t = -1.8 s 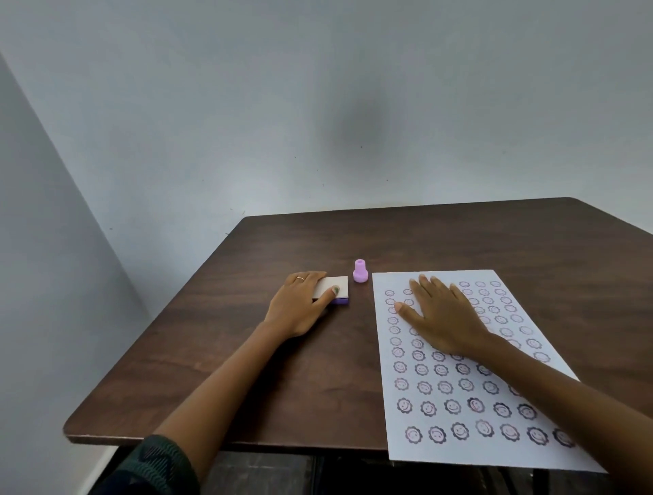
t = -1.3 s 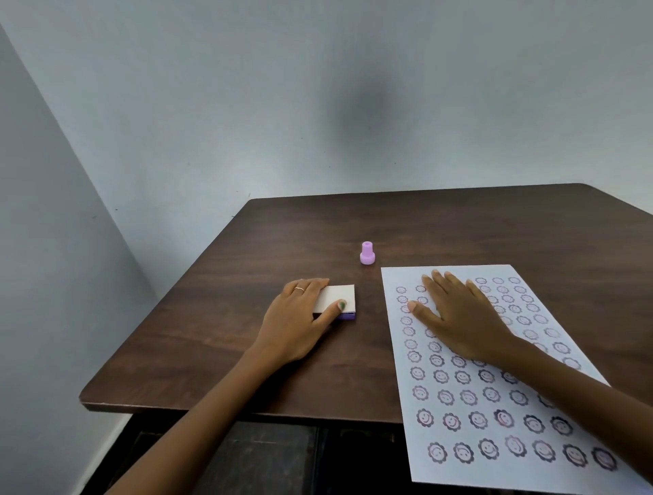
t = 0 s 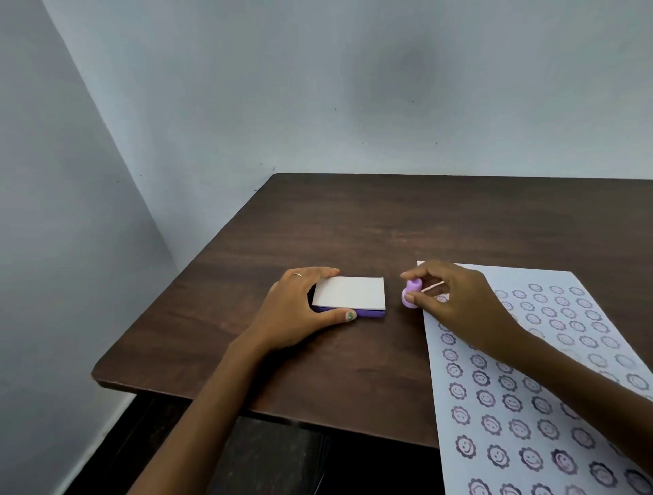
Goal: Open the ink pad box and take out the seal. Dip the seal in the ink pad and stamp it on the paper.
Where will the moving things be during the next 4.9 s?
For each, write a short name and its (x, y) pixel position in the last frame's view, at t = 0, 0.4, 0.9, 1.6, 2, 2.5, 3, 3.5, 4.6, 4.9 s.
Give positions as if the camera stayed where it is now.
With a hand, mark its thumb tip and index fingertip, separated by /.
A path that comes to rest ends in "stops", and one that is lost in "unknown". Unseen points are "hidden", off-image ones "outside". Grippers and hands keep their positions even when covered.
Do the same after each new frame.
purple ink pad box with white lid: (349, 296) (348, 296) (349, 297) (349, 289) (350, 291) (351, 291) (352, 291) (366, 287) stops
small pink seal stamp: (412, 292) (411, 295) (411, 295) (411, 295) (411, 295) (411, 295) (414, 293) (454, 251) (462, 242) (458, 246)
round stamp cap with yellow smiley: (409, 304) hidden hidden (411, 308) (411, 308) (411, 308) (413, 308) (444, 254) (409, 267) (411, 271)
left hand: (353, 311)/(341, 267) (354, 312)/(341, 266) (355, 314)/(338, 263) (356, 313)/(316, 240) (355, 317)/(335, 261) (355, 316)/(340, 266) (358, 313)/(338, 260) (437, 264)/(425, 235) (422, 273)/(418, 263) (422, 271)/(416, 261)
right hand: (409, 291)/(403, 281) (366, 303)/(361, 269) (356, 301)/(346, 261) (361, 237)/(359, 241) (361, 242)/(358, 245) (361, 248)/(364, 251) (398, 304)/(398, 289) (456, 240)/(447, 253) (459, 240)/(458, 231) (453, 242)/(453, 235)

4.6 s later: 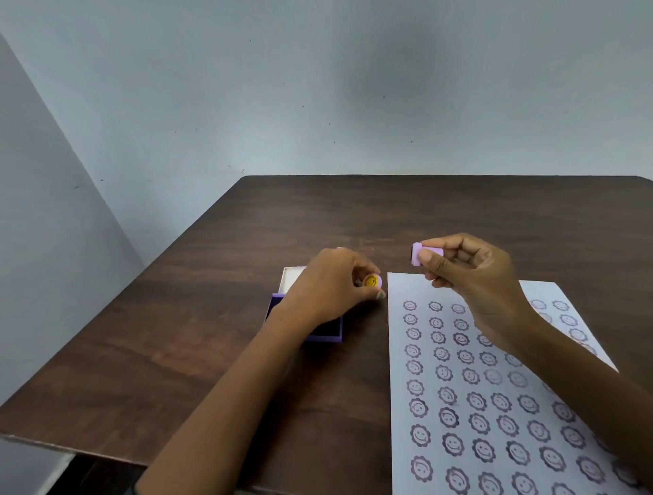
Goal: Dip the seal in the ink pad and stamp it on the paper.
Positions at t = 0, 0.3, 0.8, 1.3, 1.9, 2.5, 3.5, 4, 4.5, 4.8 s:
purple ink pad box with white lid: (306, 311) (306, 311) (306, 311) (282, 331) (276, 339) (278, 338) (287, 338) (289, 339) (290, 338) (300, 323)
small pink seal stamp: (425, 254) (421, 259) (395, 267) (279, 309) (276, 323) (277, 323) (275, 323) (272, 325) (275, 320) (315, 293)
left hand: (385, 289)/(382, 276) (385, 286)/(380, 273) (325, 267)/(329, 259) (271, 352)/(270, 288) (272, 348)/(273, 298) (273, 350)/(274, 298) (273, 351)/(273, 300) (272, 350)/(269, 296) (274, 348)/(271, 295) (279, 353)/(263, 275)
right hand: (423, 252)/(423, 241) (416, 255)/(417, 245) (385, 271)/(389, 258) (270, 312)/(265, 298) (267, 323)/(255, 308) (271, 317)/(259, 304) (266, 322)/(260, 306) (270, 321)/(256, 312) (267, 322)/(262, 307) (317, 293)/(311, 282)

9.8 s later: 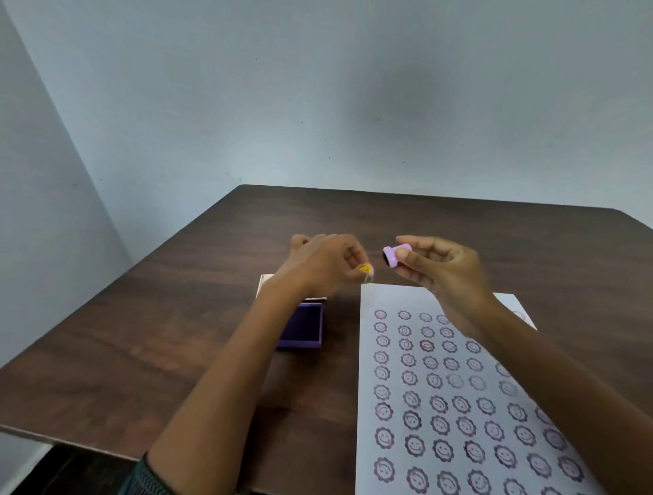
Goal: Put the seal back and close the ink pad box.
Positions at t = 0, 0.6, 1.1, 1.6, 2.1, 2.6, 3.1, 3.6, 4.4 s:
purple ink pad box with white lid: (299, 319) (299, 319) (299, 319) (299, 319) (299, 319) (283, 316) (283, 316) (290, 317) (286, 313)
small pink seal stamp: (396, 254) (425, 243) (429, 244) (419, 256) (407, 281) (389, 282) (335, 305) stops
round stamp cap with yellow smiley: (366, 272) (403, 242) (406, 242) (397, 255) (395, 281) (392, 282) (367, 307) stops
left hand: (374, 268)/(365, 265) (405, 241)/(398, 229) (405, 247)/(398, 230) (403, 253)/(398, 241) (336, 285)/(332, 260) (280, 338)/(274, 282) (283, 352)/(281, 297) (282, 349)/(279, 296) (284, 351)/(251, 255)
right hand: (400, 253)/(399, 238) (426, 242)/(418, 231) (424, 242)/(418, 231) (408, 253)/(409, 245) (403, 275)/(408, 268) (398, 274)/(403, 263) (344, 275)/(353, 258) (299, 276)/(302, 273) (295, 260)/(292, 261)

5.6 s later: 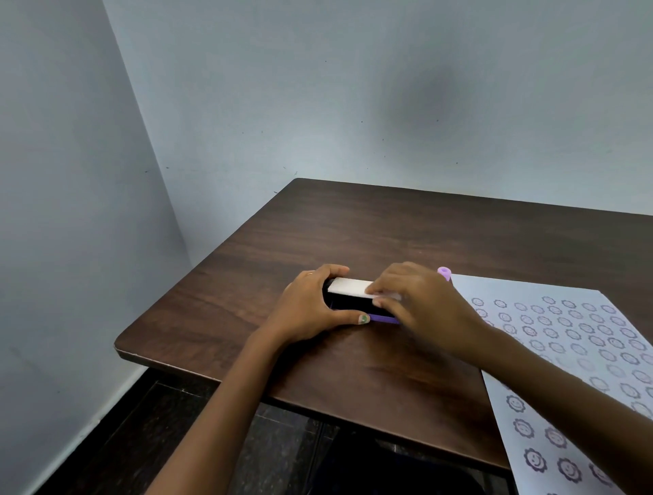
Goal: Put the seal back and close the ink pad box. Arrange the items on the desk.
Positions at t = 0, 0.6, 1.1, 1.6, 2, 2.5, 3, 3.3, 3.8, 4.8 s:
purple ink pad box with white lid: (359, 299) (364, 299) (368, 299) (365, 297) (378, 299) (379, 284) (385, 261) (385, 262) (383, 261) (388, 252)
small pink seal stamp: (444, 274) (444, 274) (444, 274) (444, 274) (444, 274) (444, 274) (444, 274) (444, 274) (442, 278) (428, 253)
round stamp cap with yellow smiley: (438, 291) (438, 291) (438, 291) (438, 291) (438, 291) (438, 291) (438, 291) (438, 291) (434, 290) (423, 262)
white paper sheet with smiley prints: (567, 369) (567, 369) (567, 369) (567, 369) (567, 369) (568, 377) (543, 344) (542, 344) (537, 341) (537, 341)
left hand: (369, 320)/(350, 270) (366, 318)/(353, 272) (366, 317)/(353, 271) (368, 313)/(354, 270) (401, 332)/(390, 277) (422, 335)/(399, 274) (419, 301)/(403, 252) (419, 301)/(405, 252) (419, 300)/(406, 252) (421, 288)/(407, 243)
right hand: (377, 297)/(368, 293) (376, 317)/(371, 275) (380, 316)/(374, 276) (381, 307)/(380, 300) (401, 298)/(397, 294) (483, 307)/(490, 281) (466, 281)/(477, 260) (467, 282)/(478, 261) (438, 279)/(437, 266) (433, 253)/(430, 254)

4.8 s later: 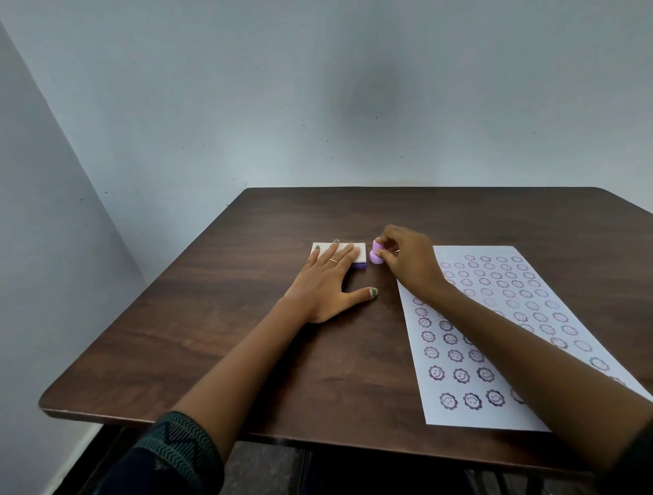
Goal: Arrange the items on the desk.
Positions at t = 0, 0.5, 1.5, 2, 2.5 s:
left hand: (374, 287)/(357, 244) (373, 286)/(355, 241) (371, 277)/(360, 239) (367, 277)/(353, 246) (365, 276)/(354, 251)
right hand: (383, 251)/(380, 252) (379, 249)/(377, 244) (403, 263)/(399, 250) stops

